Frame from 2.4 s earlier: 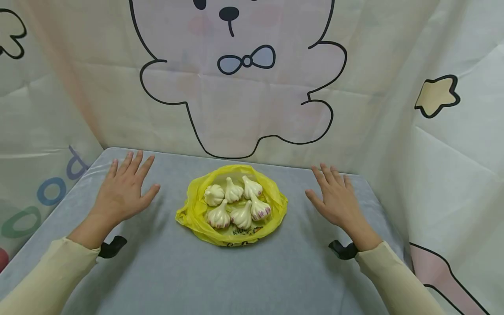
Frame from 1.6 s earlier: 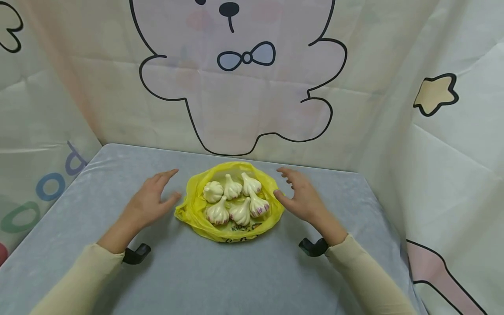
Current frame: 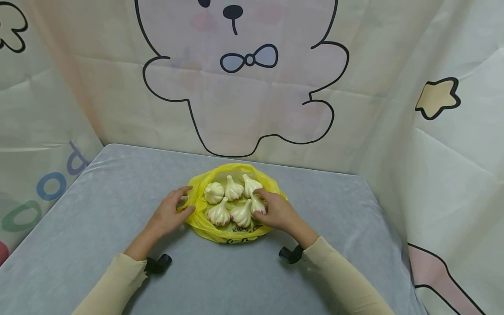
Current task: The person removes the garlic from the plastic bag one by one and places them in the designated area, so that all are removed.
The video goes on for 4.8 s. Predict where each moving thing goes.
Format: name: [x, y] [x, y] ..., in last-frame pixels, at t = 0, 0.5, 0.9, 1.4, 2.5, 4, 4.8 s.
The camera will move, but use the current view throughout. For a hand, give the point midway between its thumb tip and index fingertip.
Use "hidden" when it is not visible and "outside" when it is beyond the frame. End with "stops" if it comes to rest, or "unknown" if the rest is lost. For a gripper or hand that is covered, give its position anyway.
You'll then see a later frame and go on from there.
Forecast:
white garlic bulb: [258, 207] [259, 207] [262, 203] [267, 197] [297, 184] [297, 192] [296, 191]
right hand: [256, 204] [257, 203] [260, 201] [266, 192] [299, 179] [300, 188] [298, 189]

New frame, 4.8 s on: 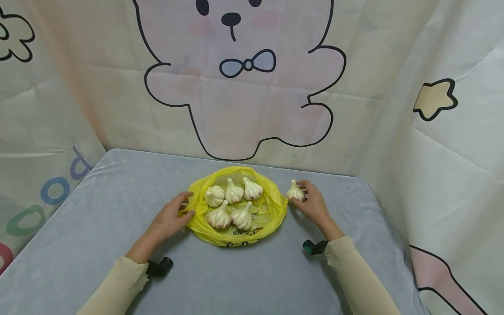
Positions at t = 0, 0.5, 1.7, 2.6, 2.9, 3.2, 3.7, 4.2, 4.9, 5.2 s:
white garlic bulb: [242, 218] [242, 218] [242, 218] [242, 218] [242, 218] [242, 218] [242, 218] [241, 216] [245, 210] [253, 204]
right hand: [297, 191] [296, 191] [288, 189] [258, 200] [252, 204] [249, 206] [245, 210] [243, 212] [248, 207] [255, 200]

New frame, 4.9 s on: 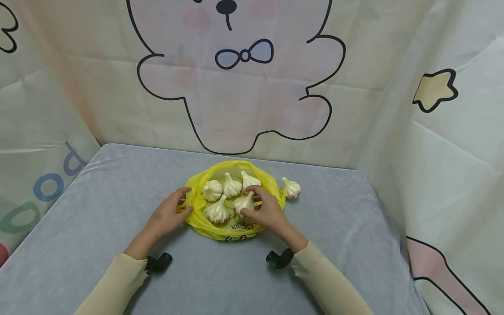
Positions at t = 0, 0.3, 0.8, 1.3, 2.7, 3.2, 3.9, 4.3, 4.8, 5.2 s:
white garlic bulb: [243, 205] [251, 199] [267, 189] [287, 183] [315, 192] stops
right hand: [246, 201] [253, 195] [269, 185] [290, 179] [317, 187] [314, 187] [315, 184] [315, 183] [318, 181] [318, 179]

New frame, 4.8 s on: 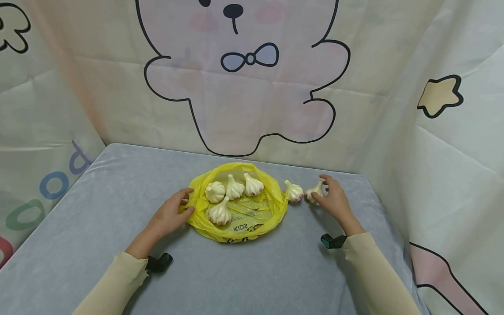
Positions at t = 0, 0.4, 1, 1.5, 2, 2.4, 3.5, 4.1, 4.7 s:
right hand: [321, 185] [320, 183] [304, 180] [289, 182] [276, 184] [263, 191] [235, 203] [226, 206] [221, 207]

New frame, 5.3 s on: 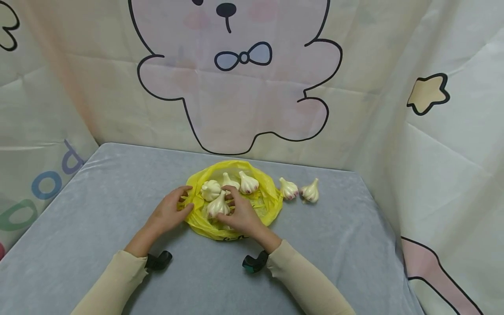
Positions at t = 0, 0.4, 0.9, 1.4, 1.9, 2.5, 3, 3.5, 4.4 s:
white garlic bulb: [217, 207] [223, 201] [241, 194] [256, 189] [271, 190] [287, 196] [292, 203] [290, 205] [288, 205]
right hand: [221, 202] [228, 197] [246, 190] [262, 186] [277, 185] [294, 192] [298, 198] [293, 200] [292, 200]

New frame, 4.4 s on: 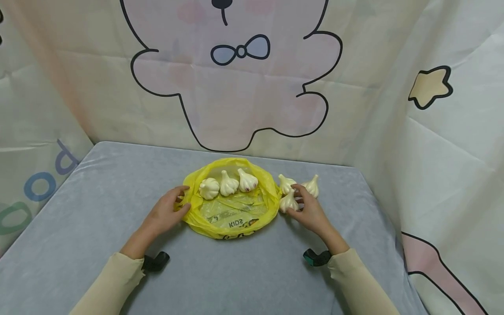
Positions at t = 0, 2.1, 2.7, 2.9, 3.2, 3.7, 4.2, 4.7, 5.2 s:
right hand: [292, 198] [261, 176] [248, 178] [246, 178] [244, 178] [245, 178] [247, 177] [250, 178] [255, 177]

